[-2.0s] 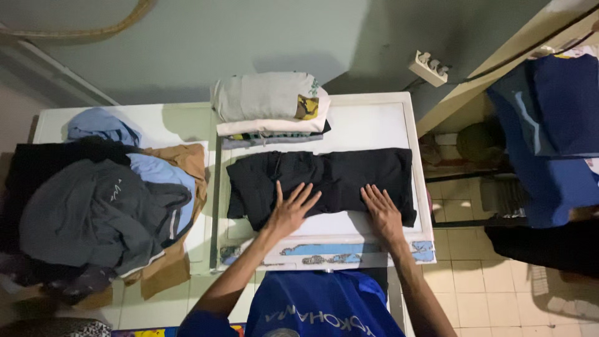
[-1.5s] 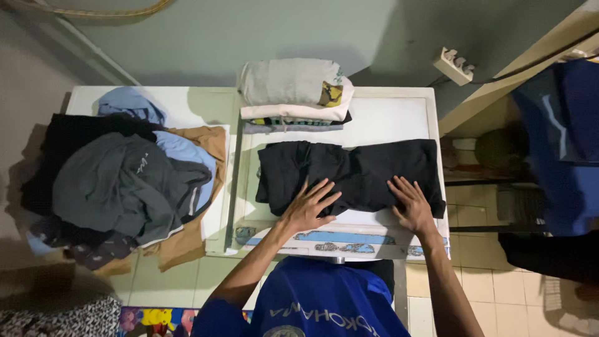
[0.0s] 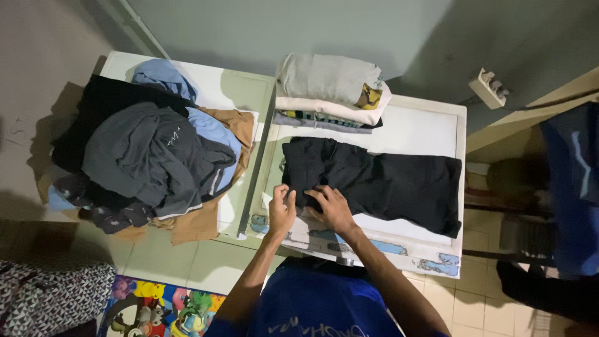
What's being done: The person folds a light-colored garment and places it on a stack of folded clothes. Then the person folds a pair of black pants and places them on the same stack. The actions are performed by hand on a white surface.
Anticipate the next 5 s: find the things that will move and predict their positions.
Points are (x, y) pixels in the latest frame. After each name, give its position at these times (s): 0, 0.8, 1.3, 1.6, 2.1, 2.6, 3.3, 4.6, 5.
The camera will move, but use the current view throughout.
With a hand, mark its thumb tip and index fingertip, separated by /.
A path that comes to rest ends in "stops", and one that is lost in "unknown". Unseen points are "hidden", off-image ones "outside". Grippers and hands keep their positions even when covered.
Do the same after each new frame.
left hand: (294, 191)/(287, 186) (292, 191)/(285, 186) (288, 144)/(281, 140) (297, 135)/(291, 130) (296, 132)/(293, 126) (333, 148)/(333, 137) (350, 167)/(345, 139) (383, 160)/(388, 144) (387, 165)/(392, 149)
right hand: (309, 209)/(308, 190) (309, 209)/(305, 191) (326, 177)/(325, 167) (332, 174)/(332, 150) (332, 173)/(332, 148) (361, 155)/(363, 141) (402, 170)/(409, 154) (428, 154)/(432, 149) (446, 157)/(449, 157)

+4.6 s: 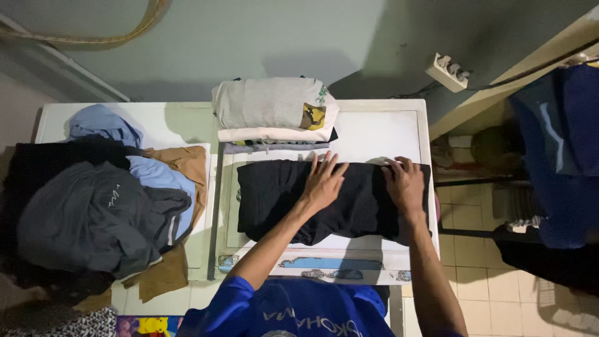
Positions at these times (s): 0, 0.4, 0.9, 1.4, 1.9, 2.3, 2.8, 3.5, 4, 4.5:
black pants: (333, 199) (331, 200) (335, 205) (318, 204) (314, 206) (314, 206) (313, 209) (316, 206) stops
left hand: (343, 178)/(346, 161) (348, 183)/(351, 165) (352, 200)/(349, 177) (328, 202)/(327, 179) (316, 235)/(322, 210) (313, 236)/(318, 209) (317, 235)/(321, 212) (332, 225)/(332, 205) (353, 222)/(353, 194) (376, 204)/(378, 179)
right hand: (386, 168)/(389, 161) (406, 166)/(410, 165) (368, 197)/(380, 179) (346, 220)/(353, 198) (347, 238)/(342, 222) (349, 235)/(345, 227) (340, 235)/(342, 232) (354, 230)/(355, 224) (376, 224)/(391, 205) (390, 199)/(399, 185)

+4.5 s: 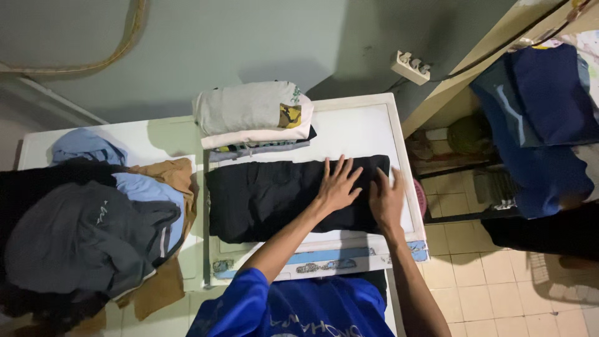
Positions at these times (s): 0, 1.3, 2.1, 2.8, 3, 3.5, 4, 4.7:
left hand: (360, 191)/(358, 167) (355, 194)/(355, 170) (334, 215)/(330, 191) (333, 216)/(329, 194) (332, 217)/(329, 195) (331, 214)/(328, 192) (371, 223)/(372, 198) (387, 224)/(401, 211)
right hand: (371, 183)/(378, 169) (354, 173)/(357, 156) (344, 196)/(349, 180) (381, 212)/(388, 196) (392, 213)/(396, 199) (392, 217)/(393, 200) (394, 216)/(393, 203) (387, 174)/(400, 152)

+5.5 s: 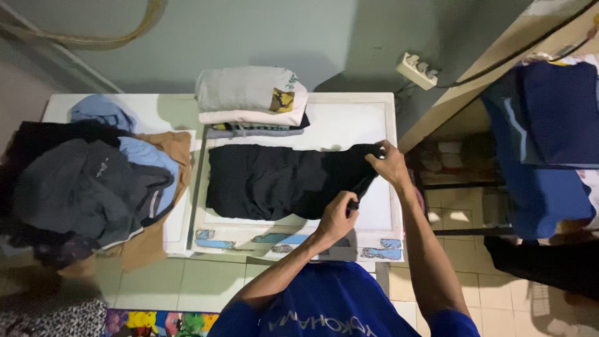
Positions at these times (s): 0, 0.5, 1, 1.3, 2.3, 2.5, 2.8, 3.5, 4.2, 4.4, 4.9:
black pants: (290, 182) (275, 182) (276, 183) (277, 182) (279, 181) (277, 180) (276, 178) (276, 181) (280, 181) stops
left hand: (354, 208)/(354, 200) (318, 215)/(315, 209) (320, 206)/(311, 196) (320, 163)/(321, 159) (328, 151)/(337, 146) (345, 158)/(344, 151) (339, 155)/(337, 150) (353, 178)/(356, 156) (353, 175)/(352, 144) (344, 183)/(344, 156) (348, 204)/(342, 181)
right hand: (369, 156)/(377, 149) (318, 170)/(322, 157) (320, 180)/(319, 166) (315, 185)/(317, 176) (312, 220)/(315, 197) (311, 218)/(314, 197) (313, 219)/(314, 200) (325, 215)/(318, 204) (356, 163)/(356, 153) (342, 168)/(345, 150) (344, 169)/(352, 152)

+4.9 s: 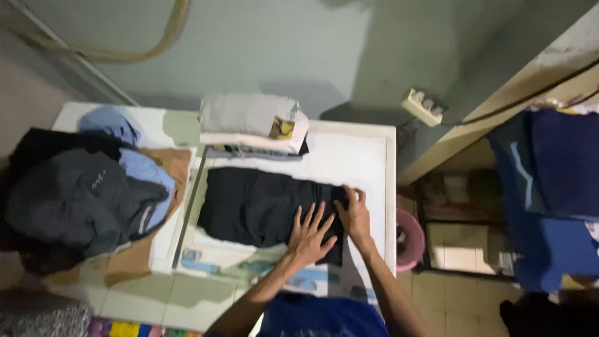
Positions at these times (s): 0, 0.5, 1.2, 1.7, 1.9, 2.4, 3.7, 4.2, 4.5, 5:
black pants: (273, 212) (302, 216) (300, 215) (300, 215) stops
left hand: (336, 238)/(333, 214) (354, 247)/(357, 216) (348, 241)/(347, 208) (349, 189)/(341, 174) (351, 186)/(348, 182) (350, 183)/(348, 180) (354, 261)/(352, 241) (353, 259)/(359, 250) (358, 260)/(365, 253) (351, 255)/(365, 252)
right hand: (336, 202)/(345, 185) (364, 199)/(374, 185) (361, 195)/(372, 183) (363, 197)/(374, 186) (365, 197)/(374, 185) (365, 195)/(374, 184) (357, 222)/(359, 206) (360, 220)/(360, 212) (365, 216)/(364, 210) (350, 194)/(371, 178)

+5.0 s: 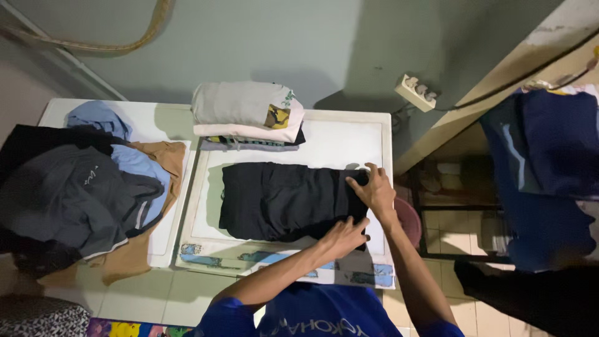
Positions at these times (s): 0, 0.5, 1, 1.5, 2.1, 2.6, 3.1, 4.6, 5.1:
black pants: (294, 202) (294, 202) (316, 207) (301, 209) (301, 212) (297, 213) (341, 201) (344, 181) (343, 185)
left hand: (351, 241)/(363, 237) (354, 242)/(364, 236) (374, 249)/(382, 237) (337, 243)/(329, 235) (345, 236)/(336, 218) (337, 237)/(325, 212) (337, 246)/(353, 226) (319, 198)/(317, 190) (310, 195)/(308, 187)
right hand: (347, 180)/(368, 163) (353, 179)/(366, 167) (369, 174)/(385, 160) (333, 195)/(330, 179) (331, 193)/(329, 177) (311, 195)/(307, 183) (368, 210)/(376, 198) (364, 206)/(373, 200) (367, 203)/(374, 198)

